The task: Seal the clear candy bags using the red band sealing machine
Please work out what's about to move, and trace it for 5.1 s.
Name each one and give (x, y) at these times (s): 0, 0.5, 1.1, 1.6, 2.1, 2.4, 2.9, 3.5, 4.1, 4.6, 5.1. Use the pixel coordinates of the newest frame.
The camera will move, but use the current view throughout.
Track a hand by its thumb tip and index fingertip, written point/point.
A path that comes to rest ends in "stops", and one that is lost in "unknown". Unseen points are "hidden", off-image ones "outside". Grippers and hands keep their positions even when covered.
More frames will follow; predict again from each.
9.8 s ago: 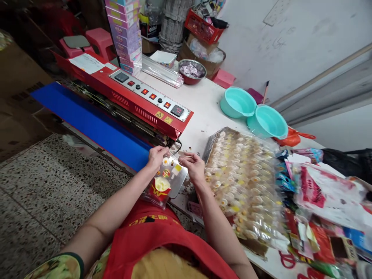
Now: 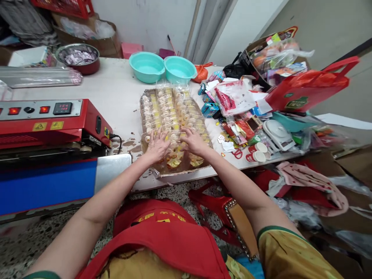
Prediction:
clear candy bag with fries print: (174, 155) (166, 153) (117, 186) (96, 181) (56, 186) outside outside outside hidden hidden hidden
clear candy bag with fries print: hidden hidden hidden hidden hidden (175, 150) (171, 141) (116, 176) (103, 190) (91, 181) (11, 194)
left hand: (170, 150)/(171, 144) (166, 138)/(159, 136) (101, 149)/(108, 155) (94, 156)/(90, 157) (49, 167)/(29, 170) (85, 165)/(75, 163) (120, 158)/(118, 152) (112, 152)/(108, 142) (92, 152)/(97, 158) (89, 155)/(85, 157) (62, 162)/(36, 161)
right hand: (181, 149)/(180, 141) (181, 138)/(188, 139) (119, 150)/(126, 148) (106, 147)/(117, 142) (118, 152)/(121, 146) (179, 140)/(180, 132) (186, 125)/(188, 126) (124, 149)/(128, 146) (105, 160)/(110, 154) (99, 145)/(110, 142) (161, 138)/(162, 130)

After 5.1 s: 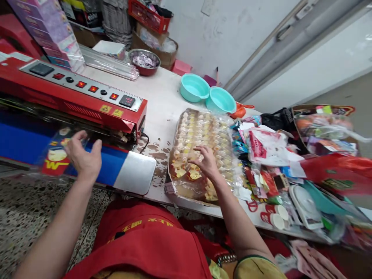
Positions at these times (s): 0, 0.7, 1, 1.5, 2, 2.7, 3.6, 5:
clear candy bag with fries print: hidden (188, 158) (159, 171) (136, 178) (130, 176) (71, 156) hidden hidden
clear candy bag with fries print: hidden hidden hidden hidden hidden hidden (204, 162) (129, 182)
left hand: (102, 142)/(86, 132) (186, 156)/(183, 140) (161, 161)/(160, 150) (136, 143)/(134, 144) (129, 146)/(126, 147) (81, 137)/(63, 130) (185, 161)/(178, 144) (137, 146)/(136, 145)
right hand: (189, 157)/(192, 150) (206, 139)/(206, 140) (177, 148)/(179, 148) (145, 151)/(148, 149) (140, 148)/(146, 145) (193, 155)/(196, 149) (221, 153)/(223, 154) (146, 151)/(150, 149)

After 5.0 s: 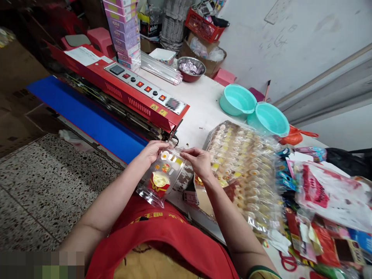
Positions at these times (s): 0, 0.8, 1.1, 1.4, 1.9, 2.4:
clear candy bag with fries print: (161, 177) (149, 157) (129, 146) (107, 130) stops
clear candy bag with fries print: hidden hidden hidden (204, 174) (221, 158) (179, 173)
left hand: (171, 145)/(169, 145) (155, 140)/(150, 137) (129, 127)/(123, 123) (150, 143)/(149, 140) (217, 168)/(213, 143) (187, 160)/(185, 152)
right hand: (180, 153)/(182, 152) (171, 138)/(177, 139) (196, 152)/(206, 145) (218, 163)/(220, 164) (253, 156)/(255, 158) (202, 154)/(203, 154)

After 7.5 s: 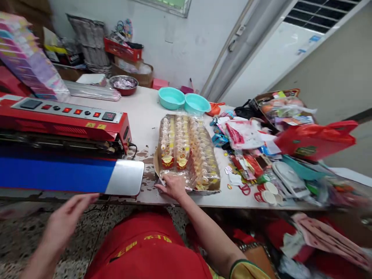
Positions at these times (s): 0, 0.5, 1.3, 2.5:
clear candy bag with fries print: (182, 159) (183, 160) (143, 177) (112, 178)
right hand: (158, 185)/(164, 182) (175, 158)/(193, 149) (150, 154)/(152, 143) (121, 151)/(128, 150)

